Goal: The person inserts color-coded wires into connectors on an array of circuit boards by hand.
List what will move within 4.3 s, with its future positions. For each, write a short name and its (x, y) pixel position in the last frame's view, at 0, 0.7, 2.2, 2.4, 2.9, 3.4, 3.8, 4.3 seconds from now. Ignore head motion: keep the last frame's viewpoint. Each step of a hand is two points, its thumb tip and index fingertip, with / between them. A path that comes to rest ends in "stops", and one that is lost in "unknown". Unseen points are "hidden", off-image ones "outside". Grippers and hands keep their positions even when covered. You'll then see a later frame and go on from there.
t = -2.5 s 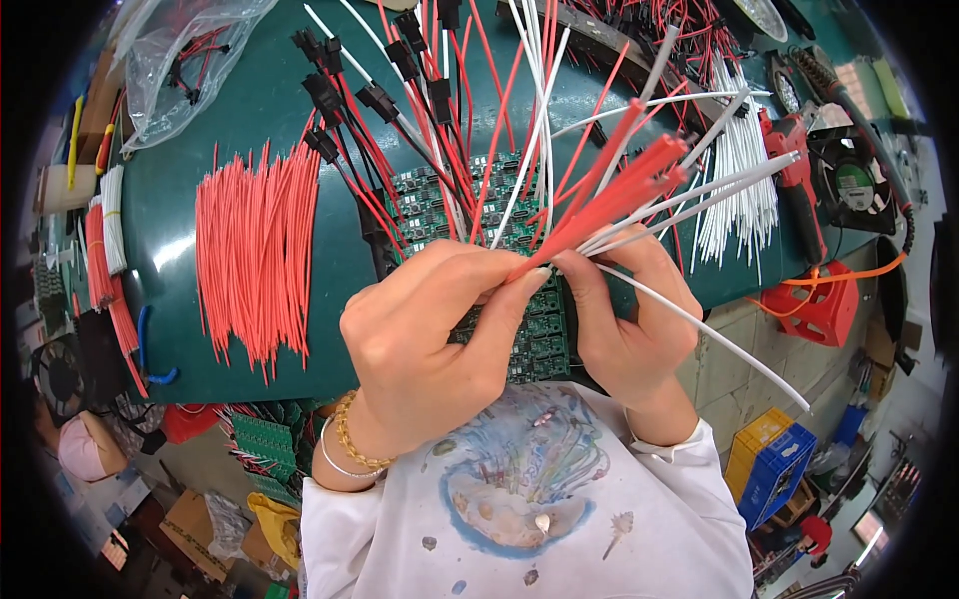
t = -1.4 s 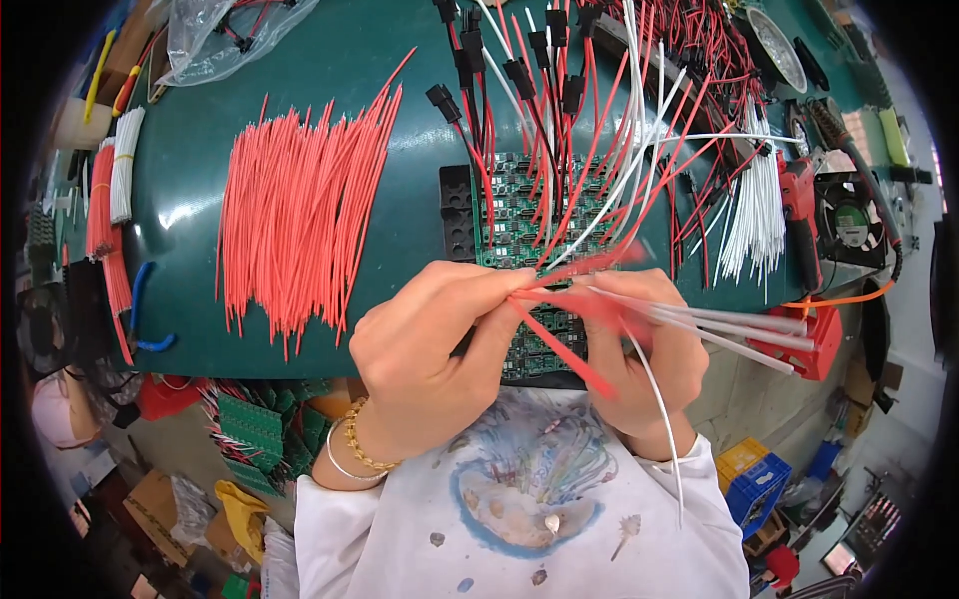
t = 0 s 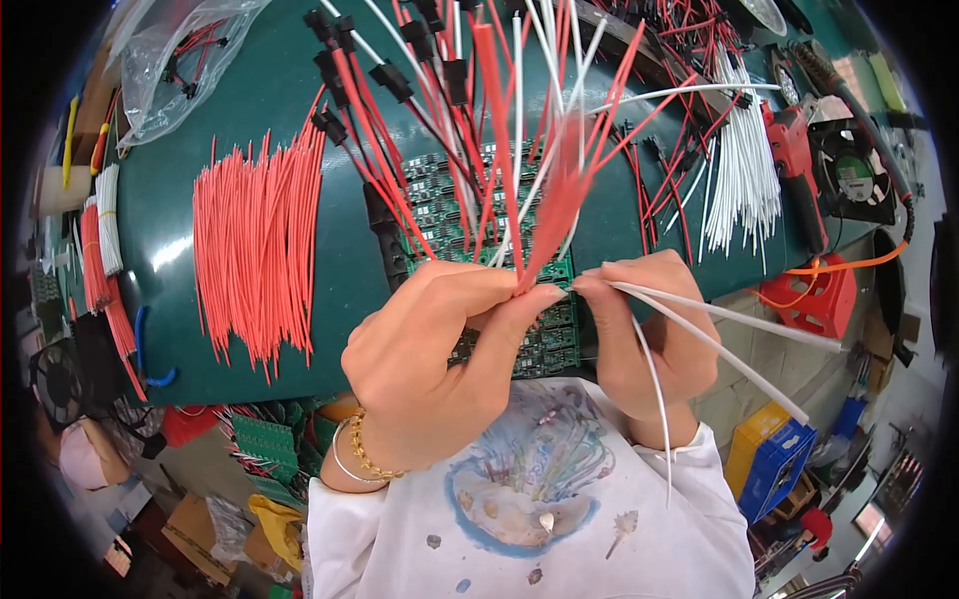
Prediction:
bunch of red wires: (547, 202) (610, 204) (413, 251) (489, 226) (506, 392) (543, 413) (575, 398) (583, 227)
bunch of white wires: (692, 325) (684, 332) (610, 376) (595, 372) (690, 369) (697, 362) (666, 372) (611, 195)
left hand: (527, 294)/(510, 281) (545, 280)/(531, 273) (476, 331)/(451, 322) (481, 326)/(465, 316) (521, 330)/(511, 316) (520, 320)/(516, 306) (527, 318)/(524, 304) (555, 309)/(537, 286)
right hand: (572, 278)/(610, 261) (565, 279)/(606, 255) (514, 309)/(527, 298) (525, 310)/(537, 292) (576, 300)/(600, 288) (563, 297)/(591, 280) (558, 295)/(591, 281) (571, 293)/(605, 239)

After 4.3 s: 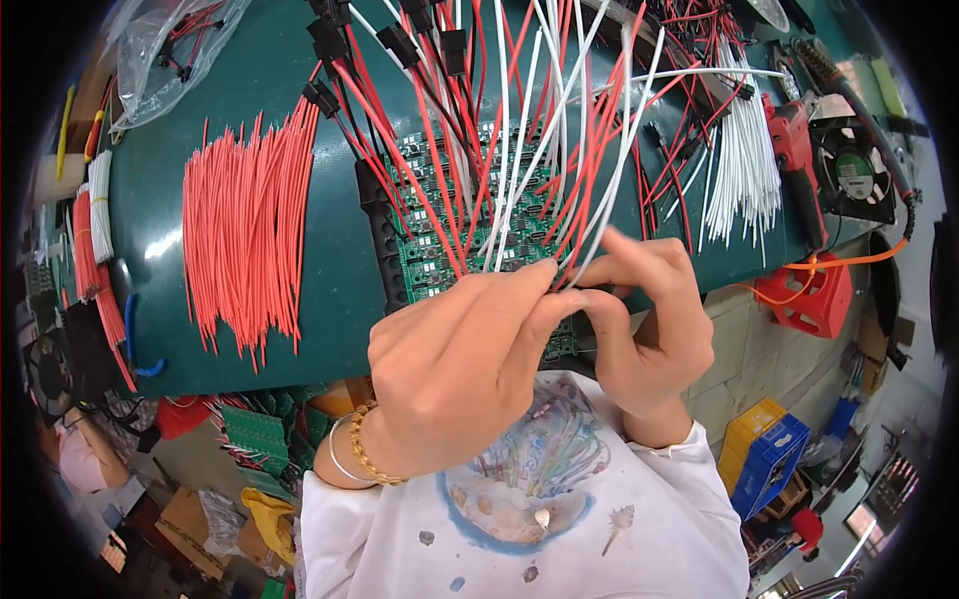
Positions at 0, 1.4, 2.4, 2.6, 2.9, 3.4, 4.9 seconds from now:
bunch of red wires: hidden (167, 217) (283, 244) (284, 263) (286, 266) (296, 282) (521, 239)
bunch of white wires: hidden hidden (754, 139) (810, 177) (753, 257) (699, 265) (597, 351)
left hand: (556, 293)/(538, 268) (187, 258)/(191, 257) (324, 270)/(316, 266) (322, 271)/(313, 269) (326, 277)/(316, 277) (318, 293)/(314, 301) (444, 317)/(434, 308)
right hand: (572, 279)/(609, 224) (750, 179)/(745, 184) (771, 189)/(769, 193) (792, 224)/(791, 205) (712, 241)/(705, 237) (641, 242)/(644, 248) (519, 308)/(531, 292)

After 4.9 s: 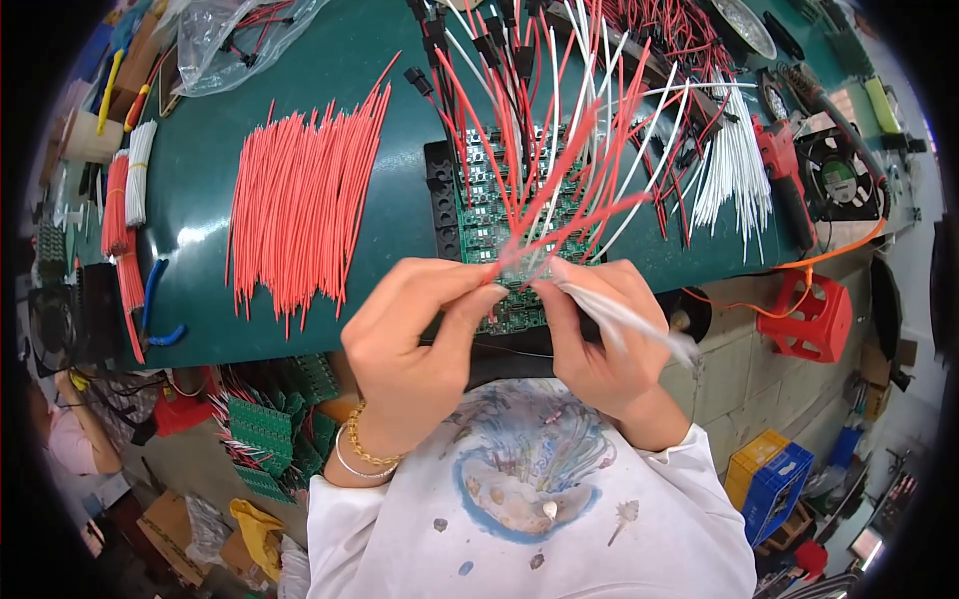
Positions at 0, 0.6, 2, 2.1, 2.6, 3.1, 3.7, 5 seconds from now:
bunch of red wires: (551, 217) (639, 287) (438, 325) (430, 309) (437, 311) (427, 306) (420, 293) hidden
bunch of white wires: (617, 314) (723, 296) (652, 345) (633, 327) (643, 335) (621, 266) (714, 321) hidden
left hand: (482, 286)/(476, 274) (567, 289)/(559, 274) (499, 331)/(488, 316) (497, 331)/(486, 315) (501, 328)/(490, 312) (498, 331)/(486, 316) (486, 320)/(477, 312) (574, 291)/(566, 287)
right hand: (547, 283)/(561, 257) (605, 275)/(628, 267) (551, 311)/(558, 295) (549, 311)/(558, 297) (559, 308)/(559, 290) (539, 308)/(557, 287) (602, 299)/(622, 283) (656, 196)/(668, 188)

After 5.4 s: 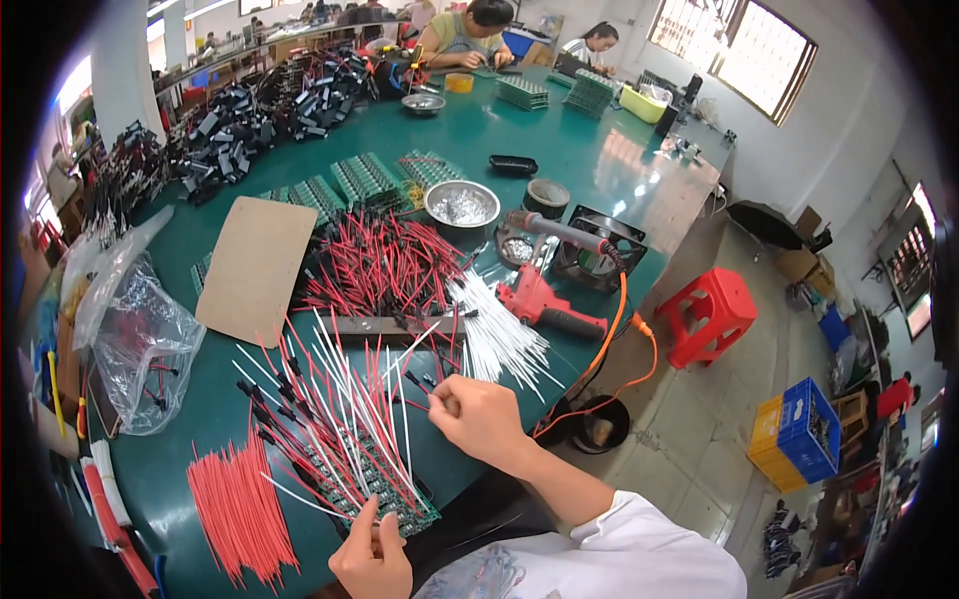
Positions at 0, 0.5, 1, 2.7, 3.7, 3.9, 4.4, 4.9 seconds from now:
red and black lead with black plug: (424, 392) (474, 405) (534, 381) (439, 522) (407, 515) (398, 506) hidden hidden
left hand: (385, 514)/(375, 498) (384, 510)/(377, 496) (386, 521)/(382, 510) (415, 534)/(409, 512) (383, 527)/(377, 506) (380, 517)/(371, 495) (357, 495)/(351, 500) (358, 482)/(350, 483)
right hand: (434, 400)/(445, 399) (470, 397)/(468, 398) (537, 363)/(532, 368) (442, 533)/(438, 513) (404, 518)/(398, 492) (405, 504)/(392, 486) (576, 231)/(587, 201) (457, 368)/(463, 359)

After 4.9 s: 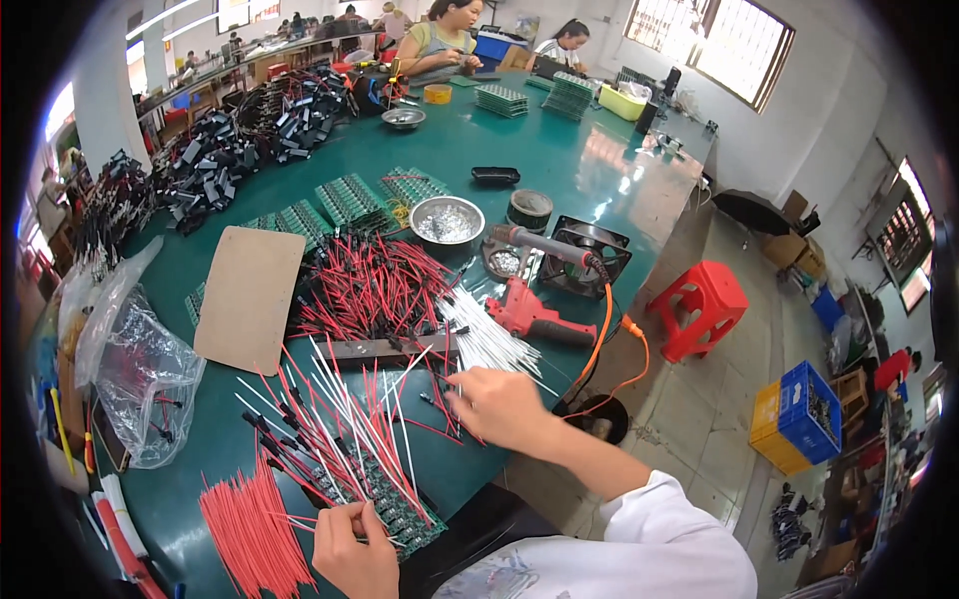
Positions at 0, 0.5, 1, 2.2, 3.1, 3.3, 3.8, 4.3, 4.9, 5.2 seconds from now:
red and black lead with black plug: hidden (437, 394) (492, 383) (442, 546) (407, 535) (383, 484) stops
red and black lead with black plug: hidden hidden hidden hidden hidden hidden (494, 397) (500, 542) (454, 549) (451, 551)
left hand: (367, 508)/(360, 509) (372, 523)/(364, 518) (370, 527)/(367, 528) (406, 558)/(403, 535) (397, 540)/(392, 533) (395, 526)/(388, 530) (470, 538)/(454, 525) (469, 555)/(456, 535) (420, 568)/(412, 543) (420, 566)/(410, 541)
right hand: (453, 391)/(458, 382) (445, 408)/(451, 408) (500, 359)/(494, 359) (432, 534)/(421, 521) (428, 518)/(414, 512) (454, 434)/(450, 429) (483, 406)/(486, 407) (479, 545)/(466, 535) (445, 555)/(431, 531) (447, 547)/(427, 531)

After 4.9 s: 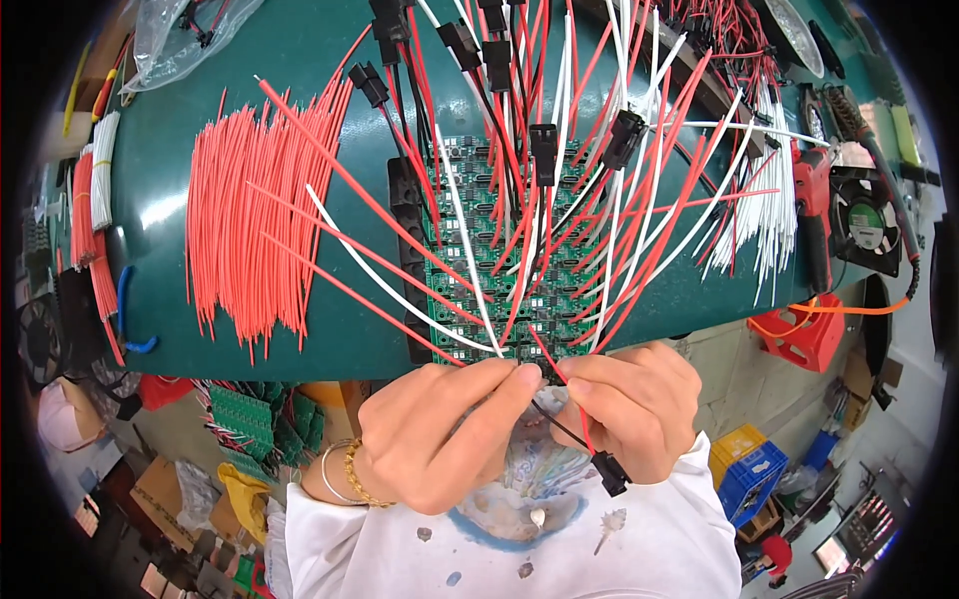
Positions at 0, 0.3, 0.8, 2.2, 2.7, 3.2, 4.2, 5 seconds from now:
red and black lead with black plug: (569, 412) (564, 413) (546, 372) hidden (505, 253) stops
red and black lead with black plug: hidden hidden hidden (768, 293) (558, 460) (552, 430) (525, 300) (525, 300)
red and black lead with black plug: hidden hidden hidden hidden hidden hidden (701, 200) (532, 480)
left hand: (489, 397)/(519, 365) (491, 392)/(519, 360) (498, 357)/(514, 335) (580, 416)/(588, 400) (510, 448)/(530, 431) (493, 423)/(513, 402) (492, 350)/(481, 353) (502, 471)/(528, 455)
right hand: (545, 406)/(572, 372) (555, 395)/(573, 376) (554, 369)/(570, 349) (747, 299)/(745, 300) (551, 463)/(560, 450) (535, 441)/(567, 413) (706, 245)/(722, 253) (536, 444)/(558, 433)

